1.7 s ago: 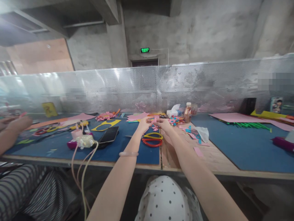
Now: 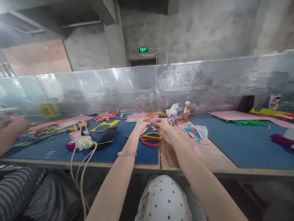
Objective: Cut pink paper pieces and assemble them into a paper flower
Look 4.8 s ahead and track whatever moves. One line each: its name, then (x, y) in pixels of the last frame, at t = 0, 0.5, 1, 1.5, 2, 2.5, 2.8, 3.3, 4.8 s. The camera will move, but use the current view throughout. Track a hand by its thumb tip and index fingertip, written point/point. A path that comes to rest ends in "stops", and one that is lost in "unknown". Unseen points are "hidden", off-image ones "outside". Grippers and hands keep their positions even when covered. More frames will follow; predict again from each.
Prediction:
right hand: (151, 122)/(152, 123) (151, 122)/(152, 122) (152, 121)/(155, 121) (152, 121)/(155, 121) (152, 120)/(154, 120) (153, 119)/(155, 121) (153, 119)/(155, 121) (154, 118)/(156, 119) (157, 115)/(160, 119)

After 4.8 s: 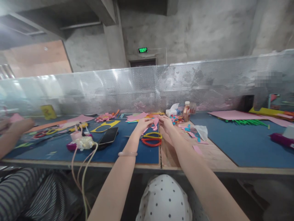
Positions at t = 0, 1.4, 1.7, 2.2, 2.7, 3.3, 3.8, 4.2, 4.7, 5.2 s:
right hand: (158, 116)/(160, 119) (150, 123)/(152, 126) (150, 123)/(152, 126) (150, 124)/(152, 126) (150, 125)/(153, 127) (150, 126)/(151, 126) (151, 123)/(153, 126) (151, 122)/(152, 125) (151, 125)/(153, 126) (153, 120)/(155, 123)

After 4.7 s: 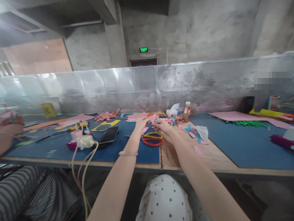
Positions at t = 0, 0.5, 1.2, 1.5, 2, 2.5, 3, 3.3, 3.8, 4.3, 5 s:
right hand: (151, 124)/(153, 126) (153, 120)/(155, 123) (156, 120)/(158, 124) (155, 121)/(157, 125) (152, 123)/(153, 119) (153, 121)/(150, 123) (154, 121)/(153, 124) (153, 122)/(151, 124) (154, 120)/(154, 124) (155, 120)/(155, 123) (156, 123)/(154, 120)

